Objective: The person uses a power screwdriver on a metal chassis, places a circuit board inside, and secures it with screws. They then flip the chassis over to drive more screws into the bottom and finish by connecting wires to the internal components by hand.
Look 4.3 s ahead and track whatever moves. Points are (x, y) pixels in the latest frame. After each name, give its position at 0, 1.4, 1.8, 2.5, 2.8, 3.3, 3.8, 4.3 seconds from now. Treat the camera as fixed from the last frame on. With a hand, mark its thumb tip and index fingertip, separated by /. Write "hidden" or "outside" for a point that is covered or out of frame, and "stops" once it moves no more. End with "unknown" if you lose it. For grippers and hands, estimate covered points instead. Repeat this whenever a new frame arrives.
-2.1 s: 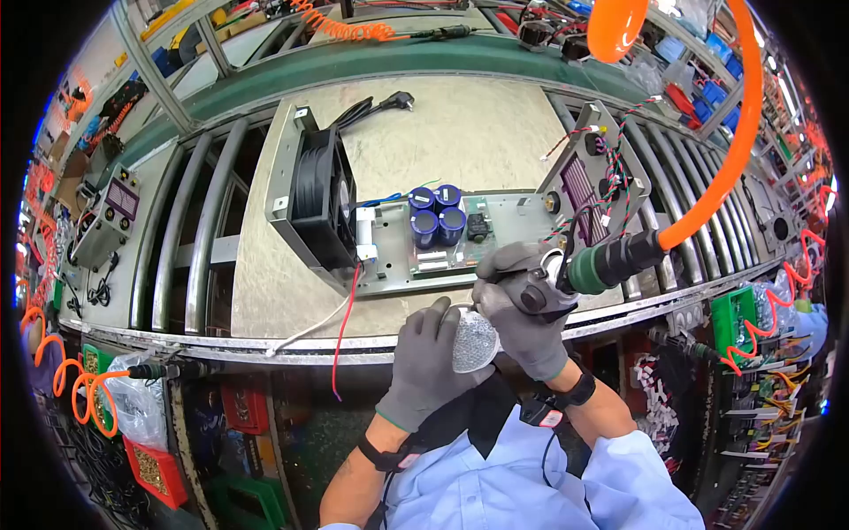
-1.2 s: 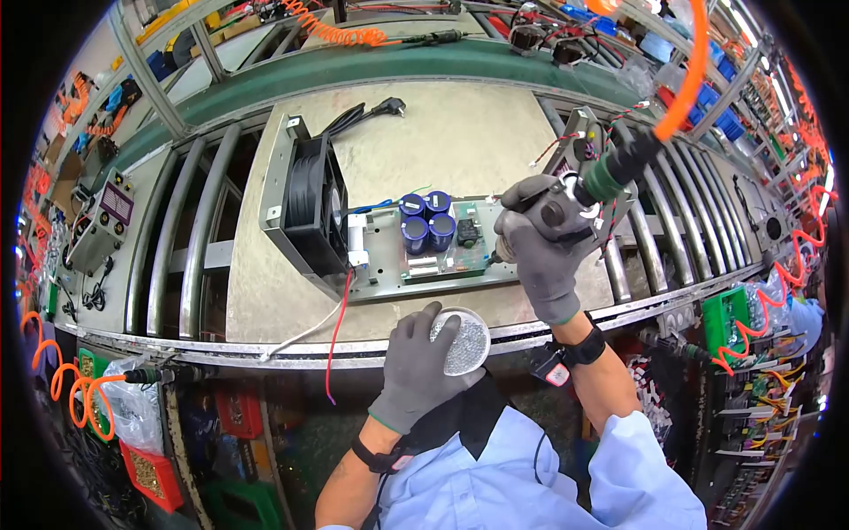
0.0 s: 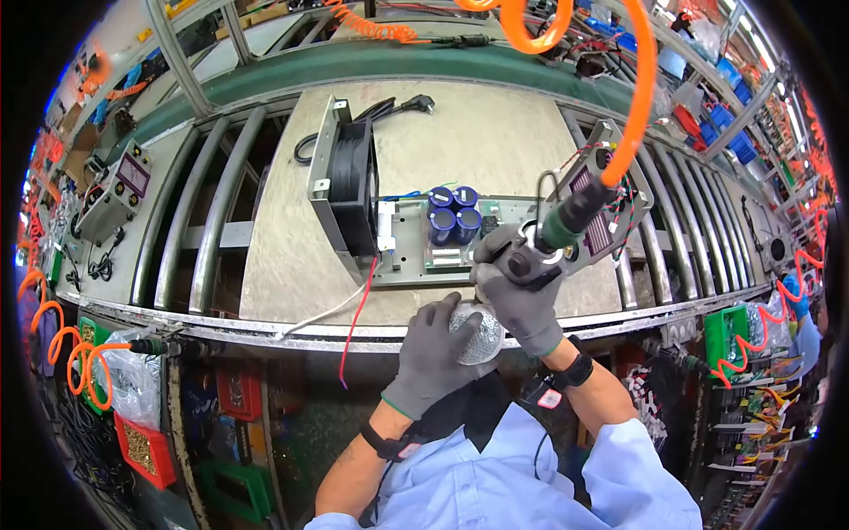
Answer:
pneumatic screwdriver: (541, 246) (563, 263) (548, 261) (547, 252) (557, 242) (611, 274) (610, 279) (612, 292)
left hand: (487, 361)/(480, 316) (490, 359)/(474, 308) (492, 357)/(476, 308) (490, 357)/(472, 308) (490, 356)/(470, 308) (485, 362)/(477, 343) (475, 380)/(470, 376) (475, 388)/(478, 396)
right hand: (482, 271)/(490, 242) (502, 283)/(511, 255) (495, 282)/(501, 262) (488, 273)/(496, 248) (499, 262)/(506, 245) (634, 244)/(633, 207) (626, 252)/(623, 220) (620, 272)/(614, 241)

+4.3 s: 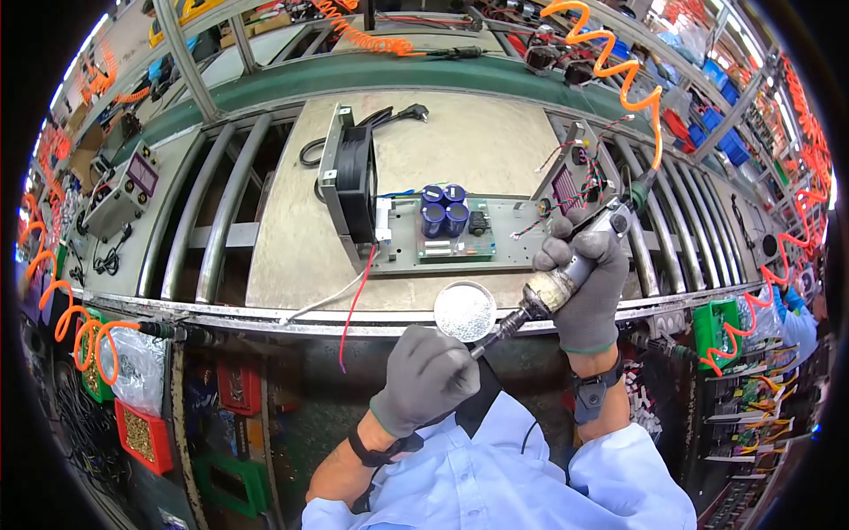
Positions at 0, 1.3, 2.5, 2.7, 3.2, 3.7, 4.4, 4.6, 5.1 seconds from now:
pneumatic screwdriver: (578, 262) (546, 230) (521, 119) (512, 120) (519, 119) (534, 218) (500, 194) (489, 119) (399, 97)
left hand: (461, 356)/(461, 359) (487, 337)/(463, 293) (483, 335)/(458, 290) (483, 335)/(460, 287) (486, 335)/(459, 285) (486, 332)/(458, 287) stops
right hand: (583, 243)/(577, 218) (487, 252)/(496, 238) (494, 134)/(503, 125) (490, 130)/(498, 120) (490, 132)/(497, 124) (476, 253)/(485, 228) (461, 235)/(466, 227) (438, 159)/(448, 138) (401, 132)/(407, 125)

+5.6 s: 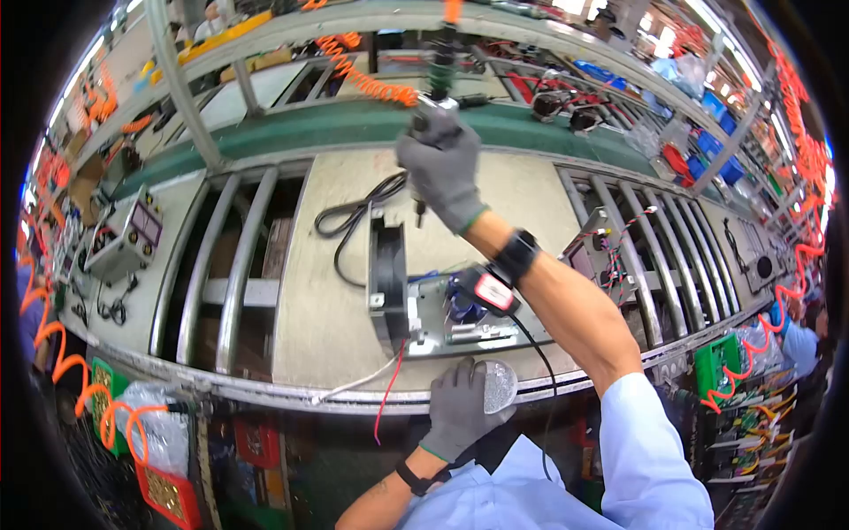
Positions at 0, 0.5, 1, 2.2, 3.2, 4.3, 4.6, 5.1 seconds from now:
pneumatic screwdriver: (434, 117) (480, 55) (468, 63) hidden (476, 63) stops
small round dish of screws: (494, 387) (492, 377) (492, 375) outside outside stops
thin black wire: hidden hidden hidden hidden hidden (454, 297) (462, 310) (460, 314)
left hand: (507, 408)/(483, 367) (509, 400)/(483, 352) (502, 396)/(482, 354) outside (474, 380)/(468, 362) (465, 316)/(467, 325) (495, 329)/(495, 338) (486, 338)/(486, 344)
right hand: (403, 139)/(411, 133) (465, 57)/(468, 59) (450, 85)/(462, 90) (443, 251)/(445, 248) (463, 268)/(460, 260) (466, 256)/(473, 254) (458, 259)/(465, 257) (510, 317)/(510, 321)

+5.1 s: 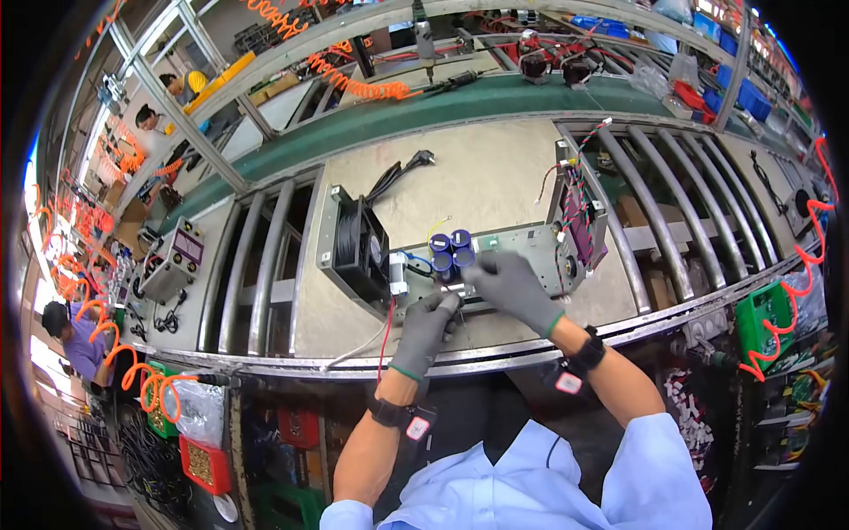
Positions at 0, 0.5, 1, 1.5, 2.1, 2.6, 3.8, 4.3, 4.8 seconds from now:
white wire: (361, 347) (361, 347) (361, 347) (361, 347) (361, 347) (361, 347) (409, 325) (431, 347) (446, 335)
red wire: (385, 342) (385, 342) (385, 342) (385, 342) (385, 342) (385, 342) (396, 352) (422, 368) (378, 332)
left hand: (455, 296)/(461, 304) (451, 299)/(458, 303) (449, 293)/(456, 298) (450, 292)/(456, 300) (439, 297)/(439, 284) (437, 298)/(435, 283) (401, 357)/(398, 361) (427, 350)/(427, 351) (438, 319)/(444, 329)
right hand: (467, 271)/(476, 277) (454, 333)/(454, 344) (450, 335)/(454, 347) (467, 336)/(470, 340) (470, 288)/(462, 281) (468, 290)/(459, 282) (445, 342)/(443, 331) (445, 395)/(464, 402) (477, 405)/(485, 406)

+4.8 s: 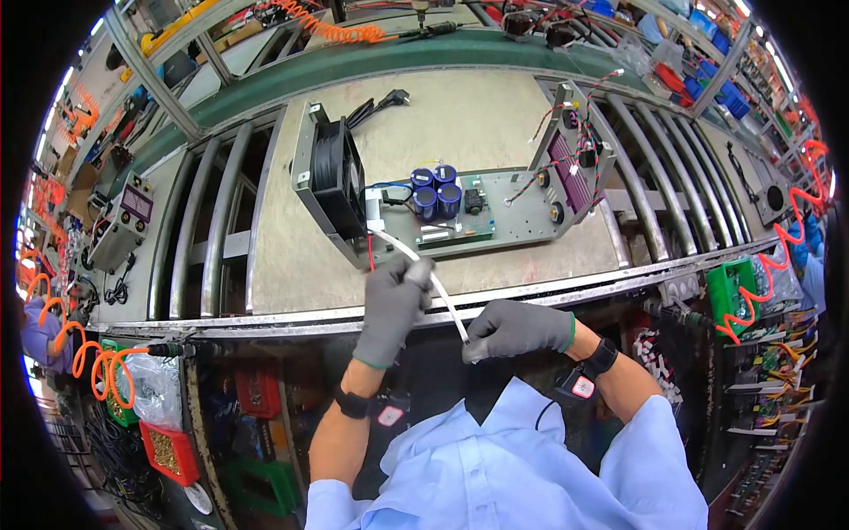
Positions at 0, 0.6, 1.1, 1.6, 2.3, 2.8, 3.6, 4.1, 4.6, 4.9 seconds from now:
white wire: (432, 278) (418, 172) (416, 178) (420, 177) stops
red wire: (371, 260) (371, 260) (371, 260) (371, 260) (391, 303) (431, 245) (428, 206) (432, 207) (413, 205) (413, 205)
left hand: (427, 258)/(431, 271) (411, 224)/(400, 182) (408, 227)/(400, 183) (412, 223)/(407, 184) (397, 300)/(395, 296) (445, 243)/(442, 256) (435, 253)/(433, 231) (439, 257)/(436, 235) (462, 263)/(455, 250) (455, 259)/(443, 249)
right hand: (471, 357)/(477, 358) (462, 216)/(471, 223) (457, 222)/(461, 221) (458, 224)/(487, 216) (462, 223)/(486, 225) (494, 276)/(495, 271) (482, 192)/(487, 192) (490, 218)/(490, 216) (639, 352)/(636, 351) (650, 349)/(643, 362)

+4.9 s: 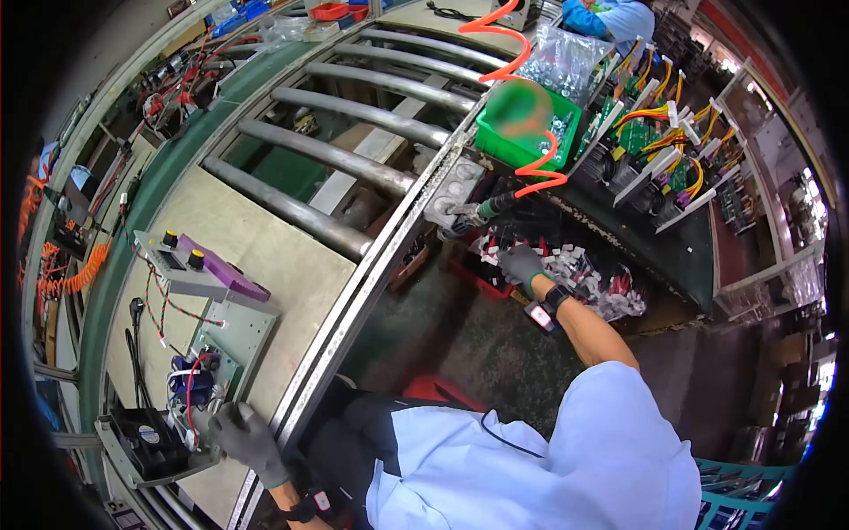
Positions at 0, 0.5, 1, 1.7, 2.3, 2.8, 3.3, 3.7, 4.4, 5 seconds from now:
small white connector component: hidden hidden hidden hidden hidden (523, 246) (509, 291) (584, 167) (135, 360) hidden
left hand: (240, 408)/(230, 407) (234, 414)/(227, 415) (236, 417)/(225, 414) (238, 417)/(226, 415) (238, 417)/(226, 415) (238, 418)/(226, 416) (240, 418)/(225, 414) (236, 425)/(221, 422) stops
right hand: (497, 254)/(504, 268) (509, 241)/(509, 247) (511, 238)/(510, 242) (511, 234)/(517, 234) (512, 247)/(517, 241) (530, 229)/(524, 239) (515, 262)/(511, 273) (559, 186)/(557, 168) (134, 349)/(140, 344) (188, 356)/(192, 348)

